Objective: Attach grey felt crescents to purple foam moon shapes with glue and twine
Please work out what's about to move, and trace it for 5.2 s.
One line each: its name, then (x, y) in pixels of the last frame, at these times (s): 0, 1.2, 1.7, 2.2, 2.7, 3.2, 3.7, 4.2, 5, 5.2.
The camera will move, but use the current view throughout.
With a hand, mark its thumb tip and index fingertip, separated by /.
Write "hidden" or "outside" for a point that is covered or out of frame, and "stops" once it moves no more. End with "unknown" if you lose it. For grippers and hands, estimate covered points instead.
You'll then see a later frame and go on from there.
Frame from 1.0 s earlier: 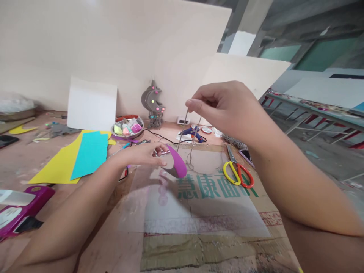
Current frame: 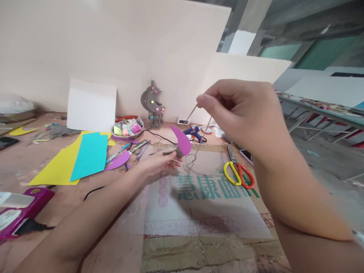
purple foam crescent with grey covered tip: (183, 143) (127, 106) (175, 153) (173, 146) (170, 149) (167, 155) (180, 158) (180, 168) stops
length of grey twine: (204, 133) hidden hidden (176, 167) (180, 166) (167, 170) (172, 176) (177, 180) stops
left hand: (178, 154)/(179, 157) (124, 115)/(119, 121) (171, 143)/(165, 151) (169, 136)/(166, 146) (177, 152)/(172, 139) (171, 140)/(175, 139) (178, 145)/(176, 153) (177, 156)/(172, 163) stops
right hand: (203, 99)/(208, 113) (240, 138)/(235, 138) (181, 155)/(181, 160) (181, 164)/(180, 156) (184, 163)/(182, 162) (183, 157)/(182, 155) (183, 155)/(185, 162) (202, 142)/(204, 136) (193, 136)/(198, 138) (193, 136)/(198, 138)

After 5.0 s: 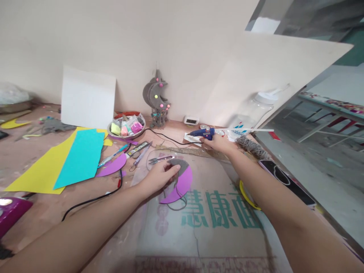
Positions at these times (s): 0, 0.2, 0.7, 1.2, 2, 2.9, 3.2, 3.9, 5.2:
purple foam crescent with grey covered tip: (183, 180) (183, 180) (180, 175) (177, 177) stops
blue hot glue gun: (204, 133) (203, 135) (220, 136) (205, 180) (201, 183) (202, 183) (203, 182) (204, 180) (210, 176)
left hand: (181, 166)/(177, 173) (181, 166)/(177, 172) (180, 164)/(175, 171) (176, 164)/(173, 165) (176, 166)/(175, 166) stops
right hand: (202, 139)/(207, 142) (202, 140)/(208, 142) (210, 139)/(205, 141) (198, 187)/(201, 187) (193, 191)/(203, 188) (193, 190)/(202, 188) (194, 190)/(203, 188) (196, 185)/(205, 188) (202, 181)/(206, 181)

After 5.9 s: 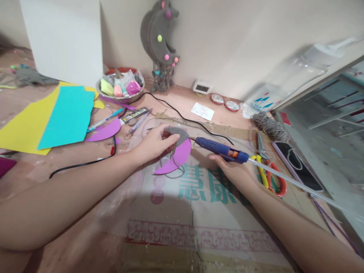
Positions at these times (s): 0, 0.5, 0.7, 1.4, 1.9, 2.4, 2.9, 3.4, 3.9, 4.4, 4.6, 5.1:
purple foam crescent with grey covered tip: (181, 152) (182, 152) (182, 151) (183, 150) (184, 151) (184, 144) (185, 155) (186, 157) (185, 166) (184, 157) stops
length of grey twine: (178, 168) (178, 168) (179, 168) (180, 166) (180, 167) (184, 161) (187, 153) (207, 151) (221, 145) (196, 149) (195, 152) (194, 149)
blue hot glue gun: (223, 151) (222, 149) (245, 137) (220, 106) stops
left hand: (181, 137)/(179, 135) (182, 137)/(180, 134) (182, 136)/(178, 135) (183, 132)/(180, 133) (182, 133)/(178, 133) (178, 128)/(173, 132) (181, 141)/(178, 140) (182, 138)/(177, 138) (184, 149)/(180, 148) (181, 141)/(177, 142) (180, 140)/(178, 138) (179, 141)/(179, 138)
right hand: (209, 154)/(210, 154) (209, 151)/(210, 152) (231, 141)/(224, 147) (217, 112)/(220, 113) (226, 120)/(229, 110) (188, 161)/(195, 159) (191, 153)/(188, 155) (215, 148)/(211, 146) (244, 155)/(237, 135) (195, 150)/(196, 140) (196, 152)/(195, 146) (195, 151)/(194, 152)

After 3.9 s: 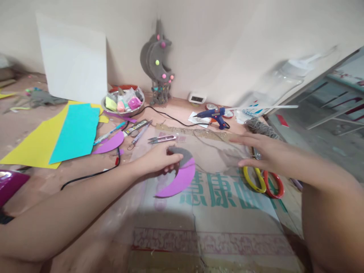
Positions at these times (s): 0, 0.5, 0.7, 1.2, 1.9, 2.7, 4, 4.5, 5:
purple foam crescent with grey covered tip: (185, 172) (183, 165) (182, 164) (182, 164) (183, 167) (183, 168) (184, 171) (185, 168) (185, 167)
length of grey twine: (216, 152) (194, 156) (193, 159) (193, 156) (193, 152) (193, 153) (193, 153) (201, 150) (196, 156)
left hand: (182, 157)/(179, 156) (180, 150)/(176, 150) (179, 149)/(177, 146) (178, 150)/(178, 147) (181, 154)/(176, 153) (181, 155)/(177, 155) (182, 158)/(178, 157) (183, 153)/(178, 154) (183, 155)/(179, 156)
right hand: (238, 159)/(231, 142) (193, 158)/(194, 148) (194, 159)/(193, 153) (194, 158)/(193, 159) (194, 153)/(193, 154) (194, 154)/(192, 154) (194, 154)/(192, 154) (207, 150)/(203, 143) (197, 157)/(193, 146)

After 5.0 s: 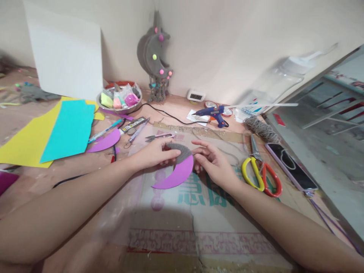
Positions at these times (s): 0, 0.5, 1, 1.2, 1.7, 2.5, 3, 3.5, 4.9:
purple foam crescent with grey covered tip: (183, 166) (184, 171) (184, 173) (184, 172) (179, 167) (180, 170) (179, 165) stops
left hand: (181, 153)/(177, 154) (181, 157)/(177, 159) (181, 159)/(178, 160) (181, 158)/(177, 159) (181, 150)/(175, 156) (185, 157)/(175, 165) (183, 150)/(173, 158) (182, 151)/(173, 158) (182, 161)/(184, 161)
right hand: (195, 155)/(192, 144) (194, 156)/(192, 157) (193, 155)/(192, 157) (193, 155)/(191, 158) (195, 155)/(188, 153) (192, 155)/(192, 162) (195, 155)/(194, 148) (190, 158)/(190, 157) (192, 157)/(187, 160)

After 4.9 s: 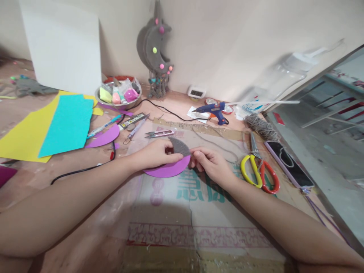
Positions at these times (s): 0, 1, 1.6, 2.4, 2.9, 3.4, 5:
purple foam crescent with grey covered tip: (178, 162) (180, 162) (181, 163) (179, 157) (179, 156) (179, 158) (173, 144)
length of grey twine: (193, 152) (196, 152) (196, 153) (199, 146) (195, 149) (194, 148) (193, 136)
left hand: (182, 157)/(183, 158) (185, 156)/(176, 160) (184, 155)/(175, 161) (182, 148)/(171, 154) (182, 147)/(170, 152) (182, 150)/(174, 155) (175, 132)/(166, 140)
right hand: (192, 153)/(187, 157) (188, 157)/(189, 160) (189, 156)/(192, 163) (206, 143)/(205, 139) (199, 150)/(196, 158) (191, 153)/(188, 144) (202, 143)/(196, 138)

